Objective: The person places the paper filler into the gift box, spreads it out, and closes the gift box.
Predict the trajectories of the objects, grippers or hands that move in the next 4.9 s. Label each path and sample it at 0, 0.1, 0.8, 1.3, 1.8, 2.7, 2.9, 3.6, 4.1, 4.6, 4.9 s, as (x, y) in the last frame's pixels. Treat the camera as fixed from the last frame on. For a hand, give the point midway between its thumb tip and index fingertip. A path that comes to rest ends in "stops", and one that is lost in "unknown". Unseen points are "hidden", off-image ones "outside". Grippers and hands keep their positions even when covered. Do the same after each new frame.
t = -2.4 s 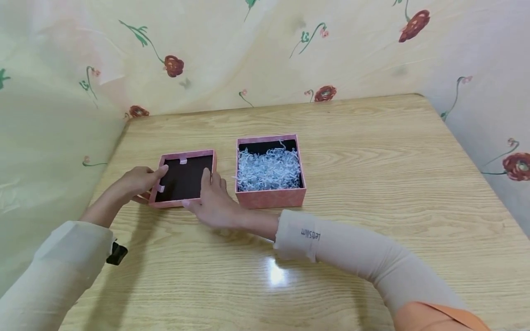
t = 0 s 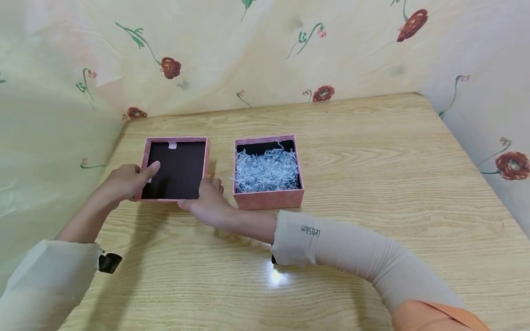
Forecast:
pink gift box lid with ribbon bow: (174, 169) (173, 166) (175, 150) (189, 139) (209, 131) (251, 116) (258, 115) (264, 111) stops
left hand: (160, 170) (158, 166) (158, 158) (174, 151) (195, 147) (237, 133) (242, 131) (245, 129) (234, 119) (230, 114) (232, 114)
right hand: (192, 187) (195, 185) (206, 172) (220, 164) (237, 157) (293, 137) (301, 135) (315, 125) (324, 117) stops

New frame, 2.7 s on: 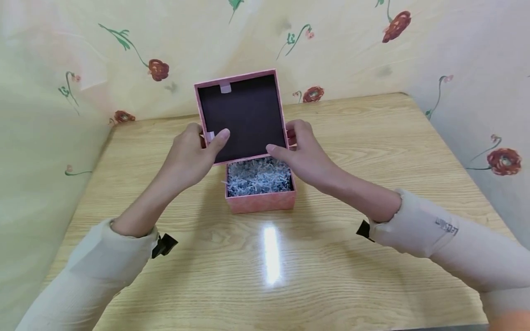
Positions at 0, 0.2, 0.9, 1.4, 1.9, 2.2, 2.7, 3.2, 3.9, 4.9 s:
pink gift box lid with ribbon bow: (242, 118) (249, 116) (255, 112) (255, 107) (257, 109) (258, 110) (257, 111) (256, 122) (263, 134) (259, 148)
left hand: (228, 135) (233, 133) (235, 131) (224, 120) (220, 116) (222, 116) (222, 116) (216, 133) (227, 146) (225, 164)
right hand: (284, 138) (292, 136) (305, 125) (314, 117) (314, 116) (313, 115) (312, 118) (306, 124) (309, 128) (307, 141)

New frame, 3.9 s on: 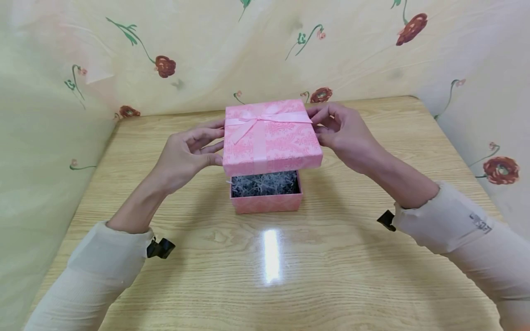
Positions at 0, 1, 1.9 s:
pink gift box lid with ribbon bow: (271, 137) (266, 150) hidden
left hand: (234, 148) (232, 166) unknown
right hand: (319, 132) (316, 145) unknown

